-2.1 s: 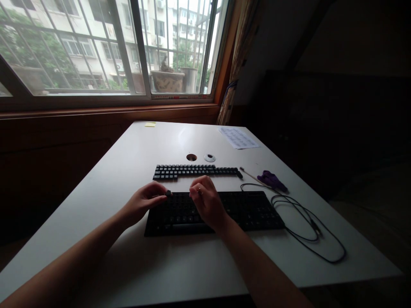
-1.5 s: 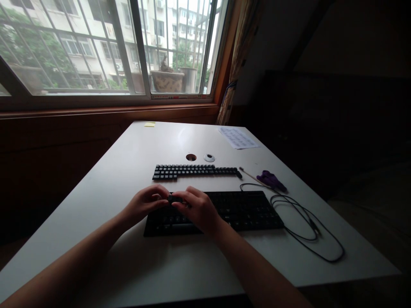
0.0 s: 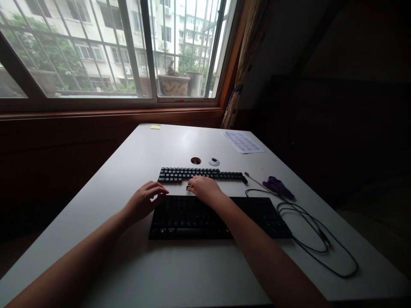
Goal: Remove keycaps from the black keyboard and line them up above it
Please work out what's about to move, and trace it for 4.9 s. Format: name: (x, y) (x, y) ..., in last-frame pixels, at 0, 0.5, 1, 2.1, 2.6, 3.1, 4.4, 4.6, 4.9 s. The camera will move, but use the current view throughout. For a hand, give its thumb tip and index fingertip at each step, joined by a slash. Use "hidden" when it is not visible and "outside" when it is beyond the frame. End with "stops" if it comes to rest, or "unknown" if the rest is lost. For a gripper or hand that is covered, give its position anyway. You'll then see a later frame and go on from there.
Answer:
wire keycap puller: (192, 189) (191, 188) (191, 190) (192, 189) (191, 189) (192, 189) (199, 198) (197, 203) (196, 206)
right hand: (190, 189)/(189, 188) (189, 188)/(187, 184) (192, 190)/(185, 184) (194, 188)/(185, 180) (194, 188)/(185, 180) (192, 188)/(185, 178) (196, 179)/(200, 193) (189, 190)/(198, 200) (184, 197)/(199, 207)

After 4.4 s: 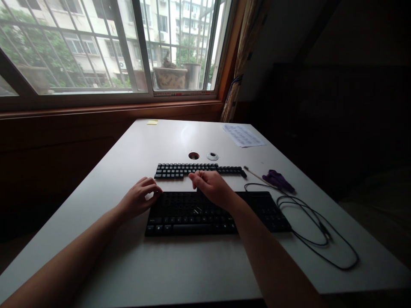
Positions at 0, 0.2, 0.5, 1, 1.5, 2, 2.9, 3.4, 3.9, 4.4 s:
wire keycap puller: (195, 193) (193, 199) (192, 202) (197, 197) (198, 190) (186, 195) (181, 193) (182, 190) (187, 184) (200, 178)
black keycap: hidden hidden (194, 215) (194, 215) (191, 206) (177, 213) (169, 208) (168, 204) (168, 195) (164, 190)
left hand: (159, 194)/(163, 195) (159, 194)/(163, 195) (159, 194)/(162, 195) (159, 194)/(162, 195) (161, 196)/(166, 193) (170, 212)/(179, 208) (167, 206)/(171, 203) (167, 205)/(173, 201) (164, 201)/(171, 198) (162, 195)/(168, 187)
right hand: (191, 175)/(196, 188) (184, 186)/(194, 196) (179, 193)/(195, 202) (187, 188)/(196, 201) (191, 178)/(195, 193) (182, 179)/(183, 196) (184, 175)/(181, 188) (186, 173)/(182, 185) (192, 170)/(186, 182) (194, 172)/(191, 179)

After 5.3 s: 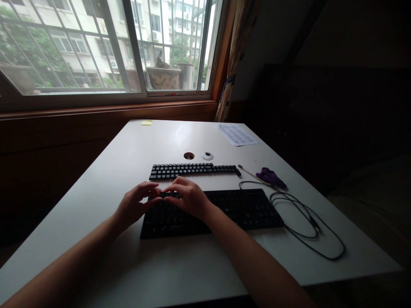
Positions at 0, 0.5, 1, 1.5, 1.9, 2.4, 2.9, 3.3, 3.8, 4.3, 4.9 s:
wire keycap puller: (180, 197) (190, 185) (192, 184) (192, 184) (190, 185) (189, 184) (190, 183) (186, 188) stops
black keycap: (163, 195) (176, 184) (185, 184) (186, 183) (183, 181) stops
left hand: (159, 200)/(157, 185) (156, 197)/(160, 192) (158, 198)/(164, 197) stops
right hand: (166, 199)/(164, 192) (180, 187)/(178, 184) (188, 186)/(187, 183) (189, 184)/(185, 182) (189, 185)/(182, 179) (190, 183)/(182, 174) (190, 184)/(183, 176) (188, 187)/(179, 177) stops

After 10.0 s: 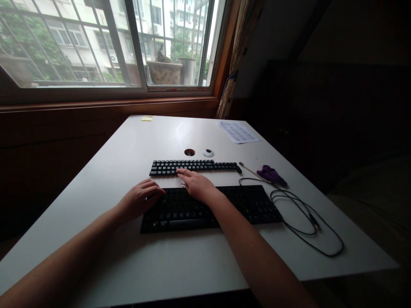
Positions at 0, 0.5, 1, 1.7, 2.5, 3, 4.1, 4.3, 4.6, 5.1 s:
wire keycap puller: (184, 186) (186, 183) (187, 183) (187, 183) (187, 183) (187, 183) (187, 182) (187, 181) (202, 173) (199, 188)
right hand: (187, 184)/(176, 175) (189, 184)/(182, 180) (188, 184)/(182, 181) (189, 183)/(182, 180) (188, 182)/(180, 173) (188, 183)/(179, 175) (187, 183)/(179, 175) (188, 180)/(180, 173) (198, 163)/(191, 166) (194, 173)/(198, 184)

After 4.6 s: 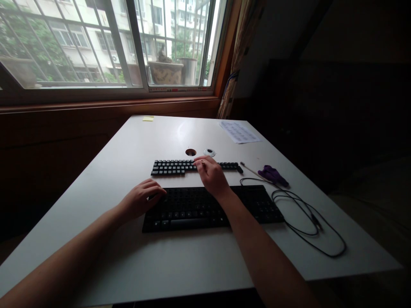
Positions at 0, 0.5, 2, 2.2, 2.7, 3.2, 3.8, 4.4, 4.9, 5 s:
wire keycap puller: (204, 173) (200, 188) (207, 194) (204, 198) (206, 197) (203, 196) (203, 195) (203, 195) (202, 201) (201, 201)
right hand: (199, 163)/(193, 165) (195, 173)/(200, 184) (199, 183)/(204, 193) (196, 187)/(204, 197) (198, 190)/(204, 201) (199, 184)/(203, 198) (199, 184)/(202, 197) (199, 181)/(202, 196) (194, 192)/(209, 203) (194, 191)/(208, 203)

